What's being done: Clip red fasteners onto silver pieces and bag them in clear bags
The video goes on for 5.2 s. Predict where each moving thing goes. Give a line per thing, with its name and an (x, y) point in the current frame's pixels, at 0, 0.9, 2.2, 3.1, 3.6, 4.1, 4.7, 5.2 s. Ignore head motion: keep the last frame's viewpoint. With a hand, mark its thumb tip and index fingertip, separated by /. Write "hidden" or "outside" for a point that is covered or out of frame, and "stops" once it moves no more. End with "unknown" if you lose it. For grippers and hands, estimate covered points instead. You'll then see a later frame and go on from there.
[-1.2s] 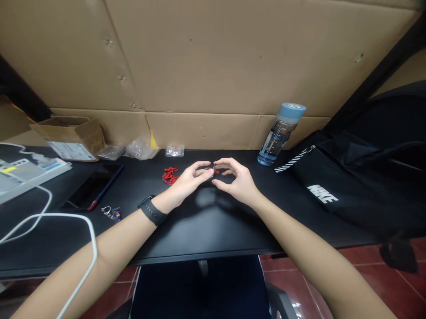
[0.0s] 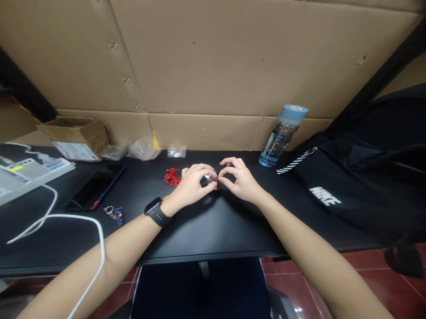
silver metal disc: (210, 179) (219, 188) (214, 175) (212, 182) (212, 183) (211, 182) (211, 183) (224, 168)
red loop fastener: (216, 179) hidden (214, 175) (210, 181) (215, 183) (211, 181) (211, 182) (222, 167)
small clear plastic bag: hidden hidden hidden hidden hidden (141, 146) (144, 145) (180, 150)
left hand: (215, 184)/(216, 181) (209, 173)/(211, 177) (215, 173)/(210, 173) (210, 180)/(208, 176) (208, 179)/(208, 177) (159, 159)/(159, 155) (143, 146)/(145, 138) (186, 159)/(195, 154)
right hand: (220, 178)/(220, 180) (222, 185)/(222, 186) (216, 176)/(218, 177) (214, 184)/(212, 178) (210, 192)/(212, 179) (210, 190)/(211, 178) (210, 190)/(210, 179) (221, 175)/(224, 163)

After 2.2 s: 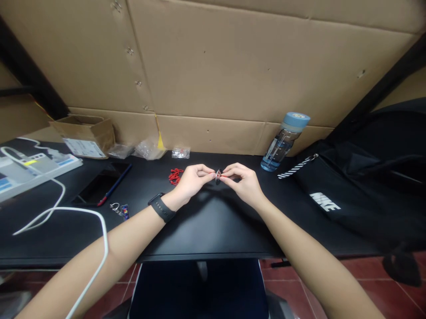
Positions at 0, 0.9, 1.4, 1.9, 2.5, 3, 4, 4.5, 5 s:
silver metal disc: (218, 176) (216, 184) (215, 184) (215, 184) (215, 184) (227, 171) (236, 166) (231, 173) (229, 186)
red loop fastener: (218, 176) (214, 182) (218, 185) (215, 183) (215, 183) (226, 170) (235, 166) (229, 176) (228, 190)
small clear plastic bag: hidden hidden hidden (147, 146) (150, 145) (187, 151) (221, 179) (216, 182) (214, 180)
left hand: (220, 175)/(214, 175) (213, 182)/(211, 177) (211, 180)/(211, 179) (164, 160)/(164, 155) (150, 146)/(152, 138) (192, 160)/(200, 156) (213, 192)/(223, 192) (216, 195)/(223, 191) (219, 202)/(226, 194)
right hand: (220, 178)/(222, 178) (217, 185)/(216, 180) (213, 193)/(216, 181) (213, 191)/(215, 180) (213, 191)/(214, 180) (225, 177)/(227, 166) (235, 172)/(236, 160) (231, 180)/(228, 169) (232, 190)/(229, 187)

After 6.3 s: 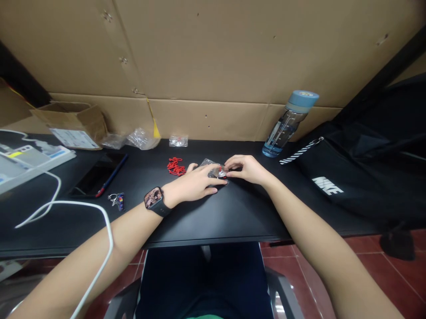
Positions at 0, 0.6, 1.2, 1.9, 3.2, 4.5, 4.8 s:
small clear plastic bag: (213, 170) (215, 170) (218, 174) (222, 179) (219, 172) (220, 168) (220, 168)
left hand: (216, 188)/(226, 183) (215, 189)/(226, 184) (215, 191)/(226, 189) (215, 196)/(225, 193) (211, 175)/(211, 177) (218, 168)/(220, 167) (218, 169)/(220, 167)
right hand: (226, 175)/(224, 170) (221, 175)/(221, 165) (215, 174)/(219, 163) (217, 173)/(220, 164) (227, 174)/(228, 175) (225, 166)/(224, 167) (223, 166)/(222, 164)

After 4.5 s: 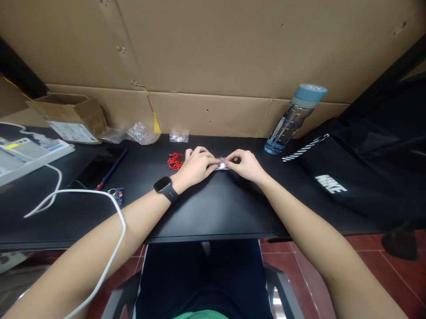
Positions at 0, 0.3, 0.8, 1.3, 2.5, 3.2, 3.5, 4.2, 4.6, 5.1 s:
right hand: (226, 163)/(225, 163) (224, 162)/(224, 160) (225, 158)/(224, 163) (226, 162)/(224, 163) (227, 159)/(226, 163) (228, 157)/(226, 159) (224, 163)/(223, 164) (229, 158)/(228, 161) (234, 156)/(233, 160) (234, 157)/(232, 160)

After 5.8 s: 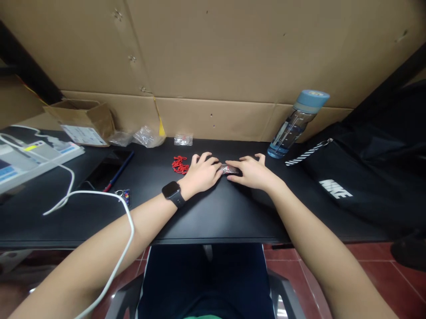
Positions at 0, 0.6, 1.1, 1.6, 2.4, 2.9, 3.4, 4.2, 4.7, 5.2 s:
silver metal disc: (228, 169) (227, 164) (216, 157) (214, 152) (214, 153) (215, 146) (205, 142) (200, 141) stops
red loop fastener: hidden hidden hidden (211, 153) (213, 153) hidden hidden (198, 141) stops
small clear plastic bag: (228, 169) (227, 164) (216, 156) (213, 152) (214, 153) (215, 146) (205, 142) (200, 141) stops
silver metal disc: hidden hidden hidden hidden hidden hidden hidden (248, 161) (249, 160) (238, 159)
red loop fastener: hidden hidden hidden hidden hidden hidden hidden (198, 172) (201, 173) (207, 162)
left hand: (224, 170)/(224, 166) (222, 171)/(225, 158) (216, 166)/(214, 154) (209, 162)/(209, 154) (199, 157)/(213, 153) (214, 156)/(213, 148) (209, 151)/(202, 144) (193, 160)/(195, 158) (198, 171)/(196, 172) (204, 160)/(207, 160)
right hand: (229, 174)/(226, 164) (230, 167)/(226, 162) (228, 172)/(224, 158) (230, 171)/(227, 160) (234, 171)/(230, 161) (236, 170)/(232, 161) (248, 161)/(244, 155) (250, 164)/(245, 159) (253, 162)/(246, 158) (241, 168)/(235, 151)

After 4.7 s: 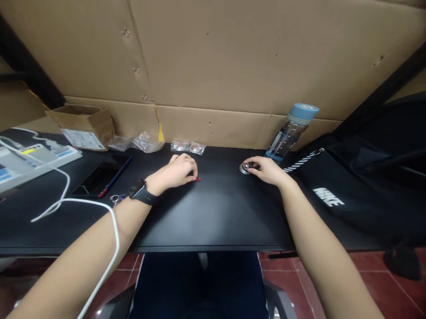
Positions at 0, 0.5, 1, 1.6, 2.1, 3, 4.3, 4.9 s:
silver metal disc: (245, 167) (234, 166) (223, 173) (222, 172) (222, 171) (221, 171) (218, 173) (221, 171)
red loop fastener: (198, 179) (205, 169) (214, 170) (218, 171) (216, 171) (213, 170) (215, 174) (214, 169)
left hand: (195, 177)/(193, 179) (201, 167)/(204, 167) (216, 171)/(216, 172) stops
right hand: (249, 170)/(243, 165) (237, 175)/(232, 159) (225, 182)/(221, 166) (223, 183)/(222, 165) (222, 183)/(221, 165) stops

